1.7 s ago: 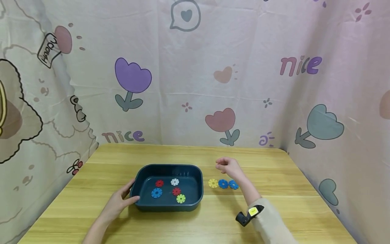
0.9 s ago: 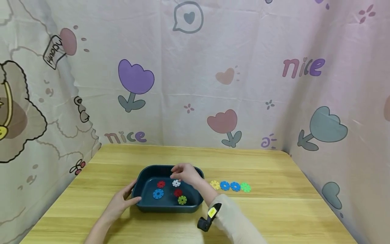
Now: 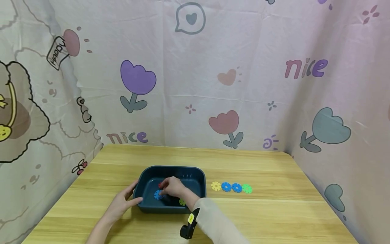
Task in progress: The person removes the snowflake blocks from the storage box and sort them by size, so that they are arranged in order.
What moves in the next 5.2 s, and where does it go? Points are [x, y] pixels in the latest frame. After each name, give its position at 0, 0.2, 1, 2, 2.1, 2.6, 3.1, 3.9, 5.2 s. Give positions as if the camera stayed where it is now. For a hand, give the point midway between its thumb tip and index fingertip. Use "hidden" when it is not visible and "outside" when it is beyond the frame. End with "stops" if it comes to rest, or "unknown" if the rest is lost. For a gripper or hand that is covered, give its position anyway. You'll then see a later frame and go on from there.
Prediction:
blue snowflake block: [158, 195] [159, 194] [163, 194] [190, 180] [195, 179] [226, 178] [251, 185] [258, 189] [258, 189]
right hand: [154, 194] [154, 195] [159, 193] [188, 178] [193, 177] [225, 178] [251, 185] [259, 190] [249, 177]

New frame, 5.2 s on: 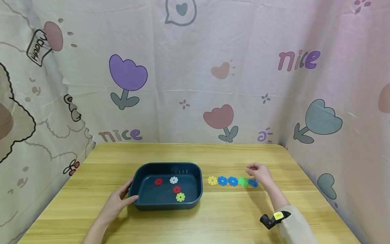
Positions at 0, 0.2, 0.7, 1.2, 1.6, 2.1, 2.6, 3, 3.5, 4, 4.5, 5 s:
red snowflake block: [177, 190] [177, 190] [177, 190] [177, 190] [177, 190] [177, 190] [177, 190] [177, 188] [180, 175] [211, 164] [241, 167] [260, 175]
right hand: [244, 171] [236, 166] [210, 161] [182, 173] [173, 183] [172, 191] [172, 193] [173, 191] [178, 175] [208, 165] [239, 167] [258, 177]

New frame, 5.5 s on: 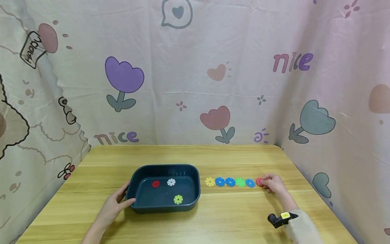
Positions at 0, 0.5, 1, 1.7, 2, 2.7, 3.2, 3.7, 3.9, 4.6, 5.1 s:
yellow-green snowflake block: [178, 199] [178, 199] [178, 199] [178, 199] [178, 199] [178, 199] [178, 199] [178, 199] [178, 199] [174, 197] [172, 191]
right hand: [260, 183] [260, 184] [260, 184] [252, 174] [236, 164] [193, 169] [170, 188] [171, 200] [173, 201] [170, 200] [167, 193]

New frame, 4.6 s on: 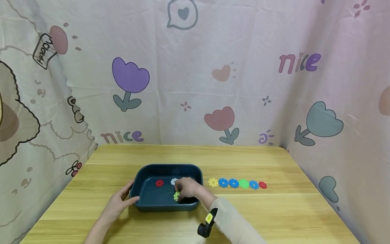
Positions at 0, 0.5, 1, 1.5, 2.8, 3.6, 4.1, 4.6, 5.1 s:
yellow-green snowflake block: [177, 197] [175, 190] [181, 178] [210, 169] [271, 181] [271, 184] stops
right hand: [173, 199] [170, 192] [178, 177] [208, 169] [272, 182] [272, 186] [272, 183] [252, 170] [223, 164]

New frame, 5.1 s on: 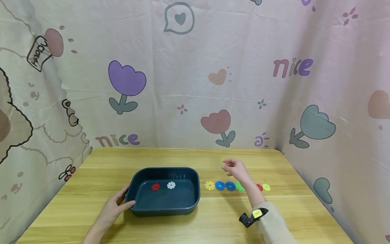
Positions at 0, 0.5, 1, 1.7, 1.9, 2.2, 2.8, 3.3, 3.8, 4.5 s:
white snowflake block: [171, 185] [171, 185] [171, 185] [171, 186] [171, 188] [171, 189] [173, 189] [181, 176] [206, 172] [256, 178]
right hand: [219, 166] [191, 169] [170, 176] [164, 188] [164, 190] [166, 192] [169, 189] [177, 176] [203, 173] [255, 178]

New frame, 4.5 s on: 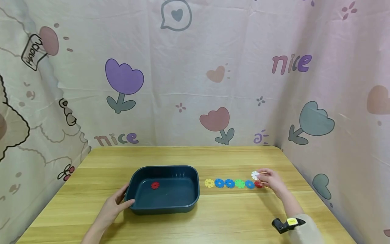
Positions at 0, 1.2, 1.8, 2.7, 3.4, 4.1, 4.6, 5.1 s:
white snowflake block: [255, 176] [274, 183] stops
right hand: [254, 176] [276, 185] [266, 177] [200, 170] [158, 176] [149, 185] [148, 190] [151, 193]

